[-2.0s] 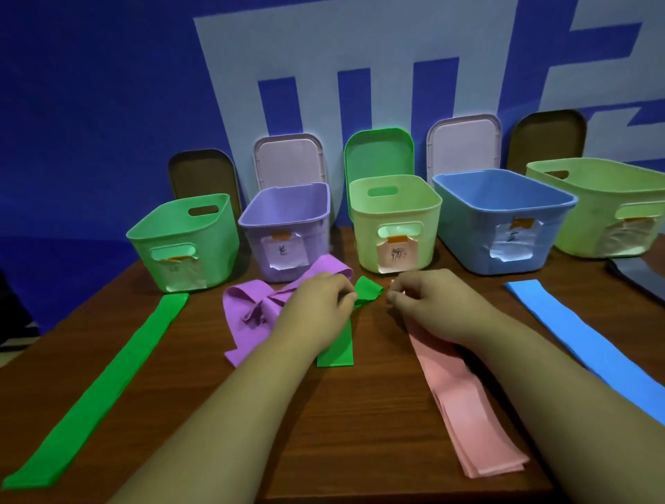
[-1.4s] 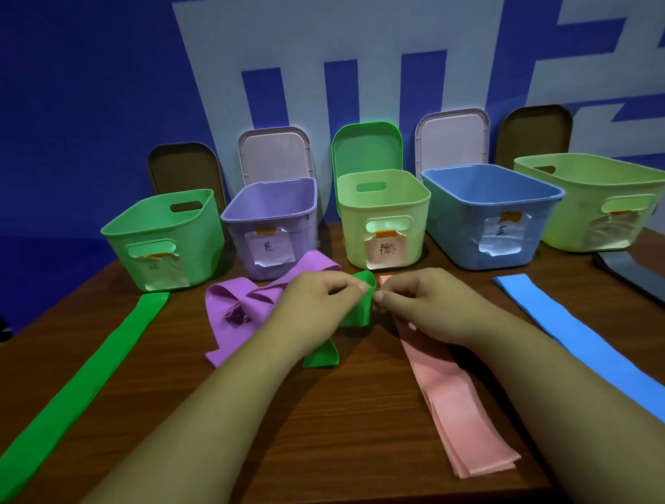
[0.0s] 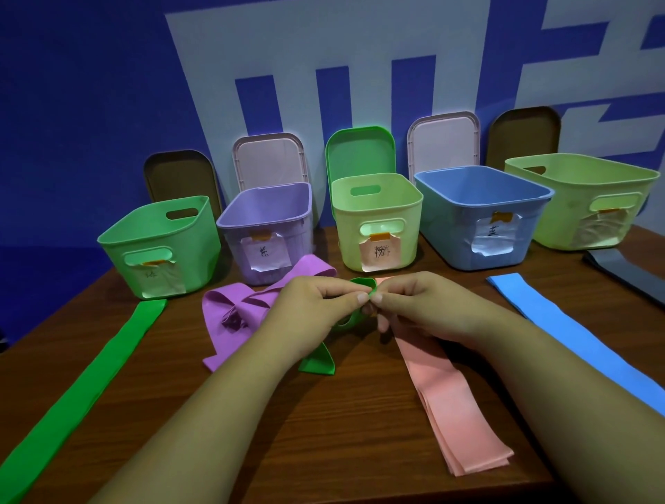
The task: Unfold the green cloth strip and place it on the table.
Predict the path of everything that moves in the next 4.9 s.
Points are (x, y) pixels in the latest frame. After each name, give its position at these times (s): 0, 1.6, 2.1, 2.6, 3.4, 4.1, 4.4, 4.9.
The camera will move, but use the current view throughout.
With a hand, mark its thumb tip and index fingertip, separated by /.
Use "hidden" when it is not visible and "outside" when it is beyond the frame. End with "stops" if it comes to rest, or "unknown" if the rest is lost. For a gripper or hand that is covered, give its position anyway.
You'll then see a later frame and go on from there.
green cloth strip: (348, 317) (360, 303) (321, 280) (372, 347) (383, 326) (290, 181) (253, 134) (281, 196)
left hand: (363, 291)/(371, 286) (337, 275)/(349, 271) unknown
right hand: (376, 292)/(368, 311) (389, 295)/(395, 308) (430, 258)/(427, 280) (406, 258)/(401, 261) (397, 254)/(394, 254) (358, 123)/(350, 144) (285, 56)/(281, 79) (294, 25)/(286, 45)

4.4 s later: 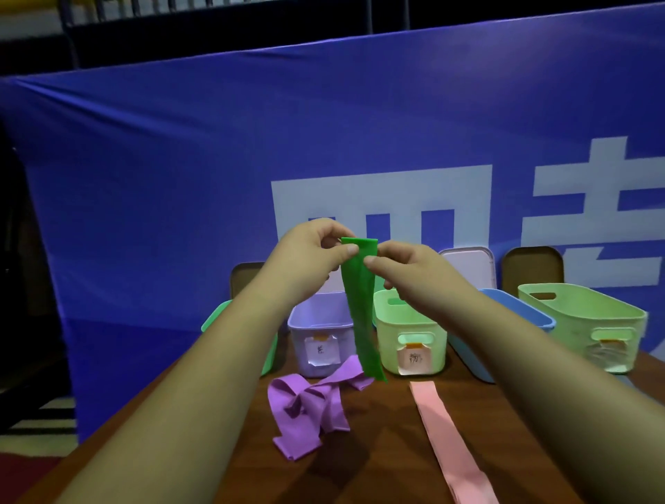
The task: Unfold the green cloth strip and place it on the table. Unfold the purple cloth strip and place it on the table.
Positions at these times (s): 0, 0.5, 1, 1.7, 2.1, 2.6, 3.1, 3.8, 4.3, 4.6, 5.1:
green cloth strip: (361, 307) (369, 334) (390, 337) (284, 372) (187, 419) (181, 448) (181, 456) (196, 441) stops
left hand: (352, 244)/(355, 242) (373, 309)/(374, 305) (405, 394)/(401, 373) (254, 446)/(253, 451) (132, 487)/(132, 488) (134, 503)/(129, 500) outside/(129, 493) (203, 447)/(194, 462) (347, 381)/(326, 356) (319, 390)/(331, 371) (371, 373)/(366, 336)
right hand: (368, 255)/(364, 262) (373, 239)/(367, 247) (402, 245)/(396, 248) (324, 292)/(326, 291) (241, 334)/(245, 334) (230, 368)/(236, 377) (235, 378)/(243, 383) (260, 361)/(262, 368) (389, 368)/(397, 378) (403, 370)/(406, 380) (390, 382)/(387, 350)

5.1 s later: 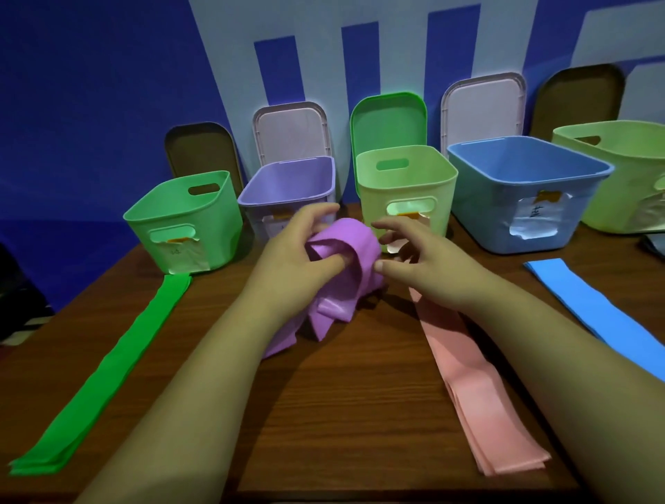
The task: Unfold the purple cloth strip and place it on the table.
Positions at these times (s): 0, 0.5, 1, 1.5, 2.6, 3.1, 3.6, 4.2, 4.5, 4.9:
purple cloth strip: hidden hidden (328, 321) (332, 314) (291, 245) (311, 282) (332, 327) (304, 310) (293, 268) (288, 286)
purple cloth strip: hidden hidden (402, 237) (384, 252) (352, 310) (338, 316) stops
purple cloth strip: hidden hidden (417, 263) (397, 275) (375, 257) (323, 326) stops
left hand: (347, 256)/(340, 207) (367, 258)/(346, 214) (345, 299)/(332, 265) (344, 294)/(349, 273) (298, 229)/(294, 227) (301, 180)/(293, 223) (333, 243)/(349, 256) (297, 267)/(319, 257) (218, 244)/(235, 238) (179, 245)/(191, 229)
right hand: (375, 265)/(371, 224) (394, 240)/(385, 231) (421, 212)/(416, 208) (392, 233)/(411, 225) (372, 289)/(367, 289) (339, 247)/(354, 264) (334, 280)/(356, 302) (336, 270)/(353, 297) (363, 263)/(388, 286) (391, 234)/(402, 258)

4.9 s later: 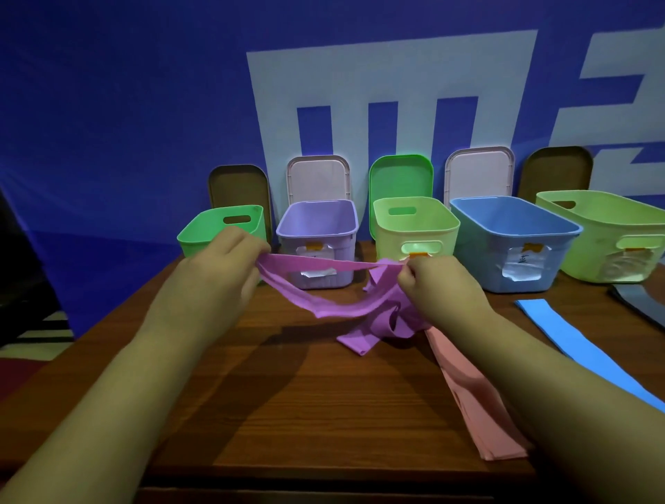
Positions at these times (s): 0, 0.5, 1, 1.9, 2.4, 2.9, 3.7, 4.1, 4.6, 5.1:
purple cloth strip: (327, 303) (360, 323) (359, 325) (349, 232) (341, 252) (332, 267) (296, 359) (302, 371) stops
purple cloth strip: (372, 327) (372, 327) (372, 327) (372, 327) (372, 327) (372, 327) (372, 327) (372, 327) (372, 327) (388, 309)
left hand: (252, 263)/(262, 252) (344, 322)/(347, 301) (340, 284)/(343, 281) (335, 144)/(342, 141) (318, 140)/(328, 135) (326, 312)/(333, 310) (297, 396)/(275, 365) (295, 351)/(269, 348) (391, 308)/(371, 303) (388, 308)/(379, 303)
right hand: (407, 268)/(417, 288) (385, 261)/(372, 275) (384, 262)/(375, 280) (350, 173)/(343, 188) (337, 165)/(322, 175) (351, 164)/(337, 161) (309, 295)/(319, 297) (312, 284)/(321, 286) (400, 285)/(400, 290) (396, 304)/(397, 314)

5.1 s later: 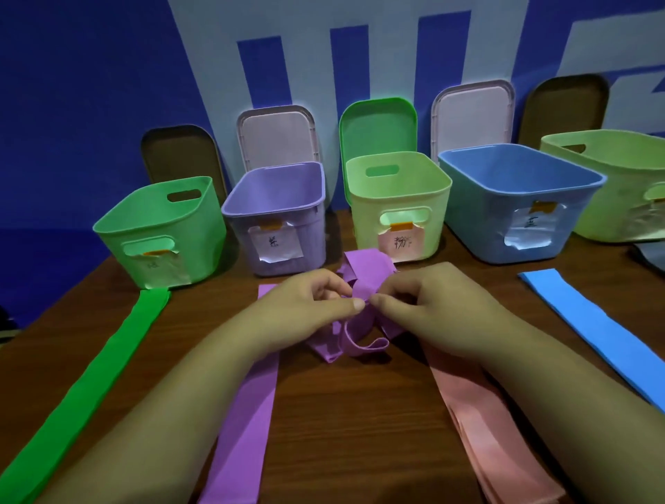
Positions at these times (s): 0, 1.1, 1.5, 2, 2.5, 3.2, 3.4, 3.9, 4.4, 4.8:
purple cloth strip: (355, 322) (343, 323) (339, 286) (335, 305) (324, 297) (322, 250) (354, 345) (372, 354) (382, 293) (444, 112)
left hand: (365, 301)/(355, 293) (329, 287)/(346, 283) (253, 245)/(269, 242) (271, 251)/(280, 257) (313, 233)/(312, 227) (236, 211)/(234, 211) (308, 261)/(323, 292) (360, 268)/(367, 255) (366, 177)/(381, 173) outside
right hand: (374, 296)/(377, 307) (386, 307)/(386, 316) (409, 289)/(423, 306) (405, 288)/(417, 318) (337, 303)/(367, 306) (414, 265)/(410, 285) (407, 249)/(395, 270) (388, 267)/(394, 294) (403, 257)/(397, 253) (425, 226)/(403, 230)

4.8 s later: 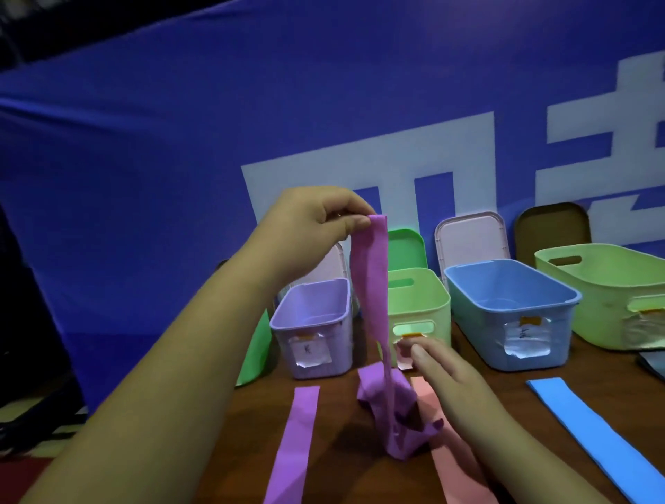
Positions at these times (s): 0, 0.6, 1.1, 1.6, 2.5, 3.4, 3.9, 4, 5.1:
purple cloth strip: (376, 307) (381, 291) (371, 293) (355, 326) (311, 443) (321, 460) (299, 468) (280, 475) (283, 494)
purple cloth strip: (393, 410) (393, 410) (393, 410) (393, 410) (393, 410) (393, 410) (393, 410) (393, 410) (364, 403)
left hand: (360, 220)/(368, 216) (342, 185)/(348, 186) (322, 189)/(327, 182) (253, 287)/(282, 279) outside unknown
right hand: (412, 344)/(399, 345) (399, 370)/(390, 374) (403, 374)/(395, 377) (424, 357)/(427, 366) (319, 351)/(329, 351) (306, 383)/(315, 378) (307, 383)/(318, 379) (315, 375)/(323, 379) (386, 425)/(394, 429)

